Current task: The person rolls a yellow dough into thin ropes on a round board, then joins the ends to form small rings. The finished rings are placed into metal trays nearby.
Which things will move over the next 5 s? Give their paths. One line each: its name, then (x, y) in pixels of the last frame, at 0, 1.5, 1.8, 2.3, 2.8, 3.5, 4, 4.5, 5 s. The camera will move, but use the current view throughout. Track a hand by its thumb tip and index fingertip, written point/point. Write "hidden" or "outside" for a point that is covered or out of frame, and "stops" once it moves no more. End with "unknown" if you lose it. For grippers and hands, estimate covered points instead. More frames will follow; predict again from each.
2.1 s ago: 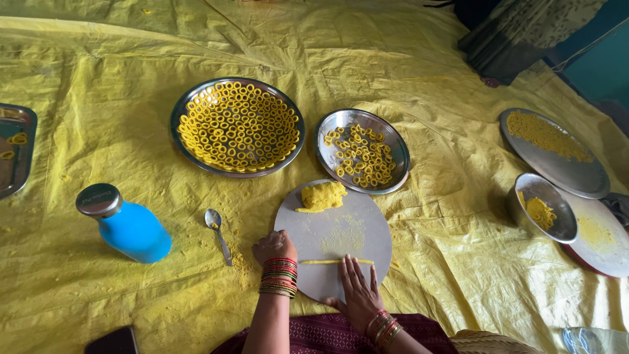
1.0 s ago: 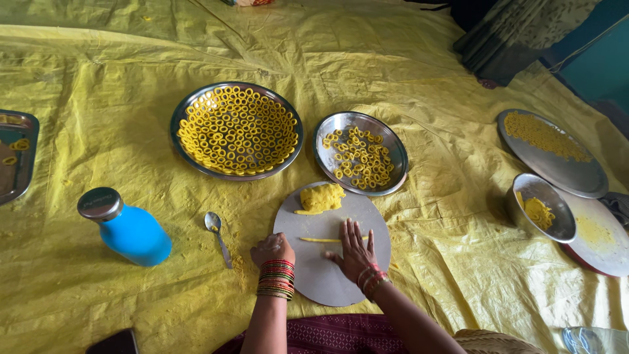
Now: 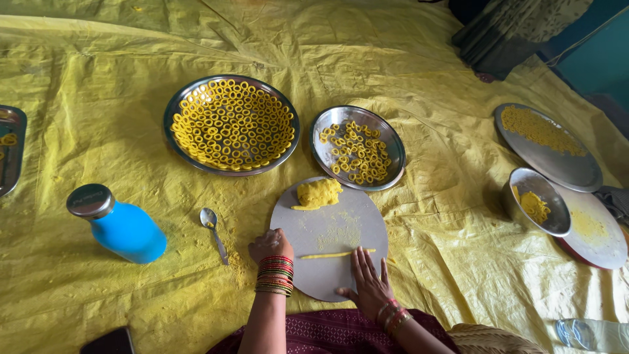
thin yellow dough rope: (337, 255) (339, 243) (340, 241) (340, 233) (342, 245) (343, 246) (344, 259) (345, 240) (344, 227)
left hand: (276, 226)/(273, 237) (279, 230)/(271, 242) (279, 232)/(273, 240) (277, 237)/(274, 237) (278, 232)/(272, 243) (278, 240)/(273, 244) stops
right hand: (332, 286)/(353, 246) (337, 263)/(357, 226) (340, 261)/(358, 225) (339, 247)/(359, 212) (348, 268)/(364, 229) (356, 265)/(368, 228) (365, 286)/(375, 245) (362, 263)/(374, 227) (354, 236)/(369, 203)

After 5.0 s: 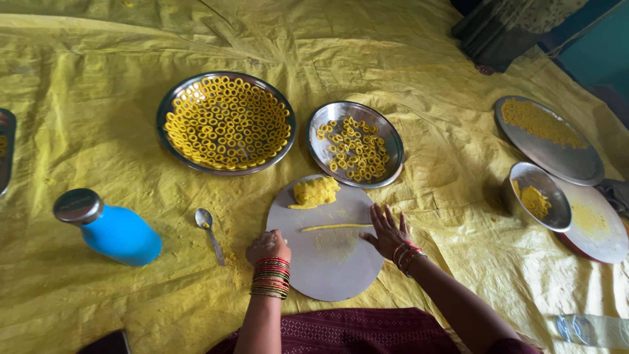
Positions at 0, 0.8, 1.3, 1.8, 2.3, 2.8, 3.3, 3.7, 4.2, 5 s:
thin yellow dough rope: (342, 225) (344, 237) (344, 239) (343, 230) (345, 237) (346, 248) (342, 234) (341, 247) (340, 249) (329, 250)
left hand: (281, 239)/(276, 239) (282, 227)/(278, 232) (283, 218)/(279, 209) (282, 218)/(277, 207) (284, 221)/(280, 213) (282, 221)/(278, 211) (281, 222)/(278, 212) (282, 222)/(280, 216) (283, 218)/(281, 211) (268, 210)/(265, 198)
right hand: (353, 233)/(367, 200) (316, 275)/(331, 230) (308, 272)/(328, 231) (287, 256)/(301, 215) (292, 268)/(305, 228) (294, 294)/(310, 250) (292, 263)/(305, 225) (302, 269)/(310, 243) (297, 252)/(297, 245) (281, 278)/(295, 239)

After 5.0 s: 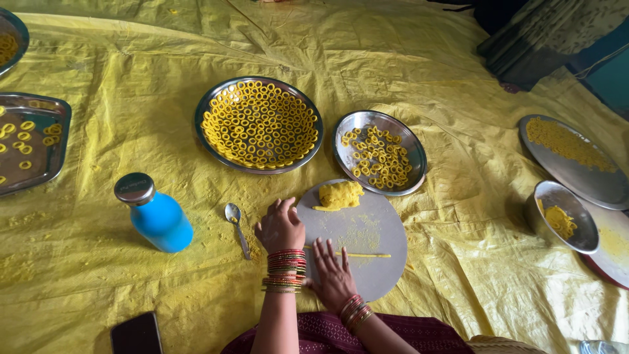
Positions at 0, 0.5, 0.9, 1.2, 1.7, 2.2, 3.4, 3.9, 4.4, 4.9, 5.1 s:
thin yellow dough rope: (349, 255) (347, 251) (345, 247) (345, 254) (345, 248) (344, 242) (347, 242) (349, 254) (351, 256) (349, 245) (350, 257)
left hand: (293, 211)/(291, 199) (288, 207)/(286, 195) (289, 208)/(289, 199) (292, 209)/(291, 201) (293, 209)/(291, 201) (294, 211)/(293, 204) (297, 215)/(295, 208) stops
right hand: (301, 279)/(316, 242) (300, 273)/(315, 235) (301, 262)/(317, 227) (298, 279)/(321, 240) (302, 268)/(323, 231) (309, 256)/(327, 221) (318, 257)/(337, 224) (317, 279)/(338, 243) (318, 286)/(341, 249) (325, 265)/(346, 232) (324, 287)/(346, 251)

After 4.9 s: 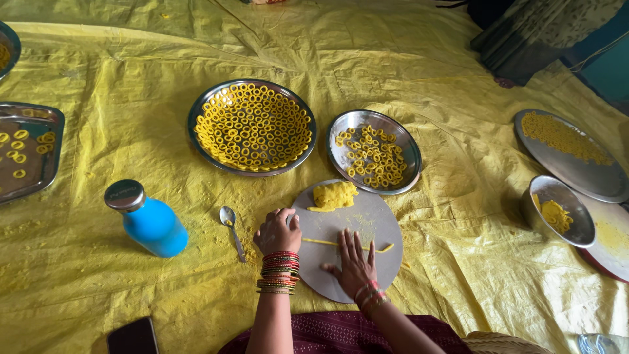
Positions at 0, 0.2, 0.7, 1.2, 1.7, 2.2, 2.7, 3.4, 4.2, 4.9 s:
thin yellow dough rope: (346, 245) (347, 257) (347, 240) (346, 240) (346, 249) (347, 238) (346, 230) (347, 235) stops
right hand: (322, 266)/(343, 232) (321, 287)/(343, 250) (329, 256)/(348, 224) (330, 254)/(349, 223) (327, 275)/(347, 241) (336, 266)/(357, 231) (332, 254)/(353, 223) (331, 265)/(353, 233) (331, 252)/(352, 223) (330, 261)/(347, 228)

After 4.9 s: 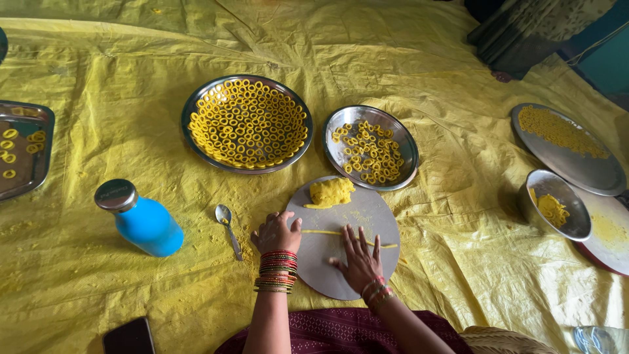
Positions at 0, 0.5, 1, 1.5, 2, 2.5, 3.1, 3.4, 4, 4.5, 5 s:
thin yellow dough rope: (343, 234) (346, 239) (346, 240) (348, 248) (345, 243) (347, 249) (345, 243) (346, 249) (346, 245) (346, 244) (347, 251)
left hand: (298, 221)/(288, 215) (299, 221)/(289, 215) (293, 221)/(289, 216) (293, 225)/(287, 218) (294, 225)/(288, 218) (295, 226)/(287, 220) (294, 225)/(287, 220) (295, 226)/(287, 221) (296, 226)/(288, 221) (293, 228)/(284, 223) (294, 237)/(287, 229)
right hand: (328, 258)/(345, 225) (325, 269)/(343, 234) (328, 269)/(346, 236) (372, 275)/(396, 247) (367, 268)/(392, 243) (378, 287)/(402, 257) (367, 284)/(388, 255) (374, 295)/(397, 264) (369, 282)/(392, 254) (372, 279)/(397, 254) (384, 278)/(410, 254)

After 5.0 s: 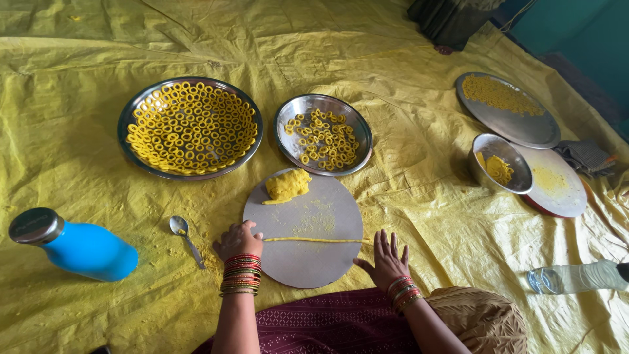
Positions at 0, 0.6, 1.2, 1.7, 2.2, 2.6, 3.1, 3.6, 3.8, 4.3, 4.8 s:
thin yellow dough rope: (314, 240) (315, 241) (316, 239) (308, 242) (309, 240) (296, 238) (294, 242) (287, 241) (287, 240) (292, 240) (295, 239)
left hand: (258, 236)/(251, 228) (258, 240)/(261, 239) (264, 237)/(265, 238) (267, 229)/(267, 227) (283, 227)/(284, 224) (280, 235)/(281, 233) (274, 223)/(275, 215) (266, 220)/(268, 215) (273, 227)/(276, 223) (277, 238)/(280, 230) (280, 238)/(283, 227)
right hand: (352, 260)/(375, 232) (365, 243)/(367, 241) (363, 234)/(365, 231) (348, 244)/(351, 220) (296, 253)/(297, 221) (297, 239)/(293, 230) (283, 245)/(282, 232) (284, 241)/(283, 232) (284, 243)/(280, 235) (287, 240)/(285, 232) (288, 242)/(285, 230)

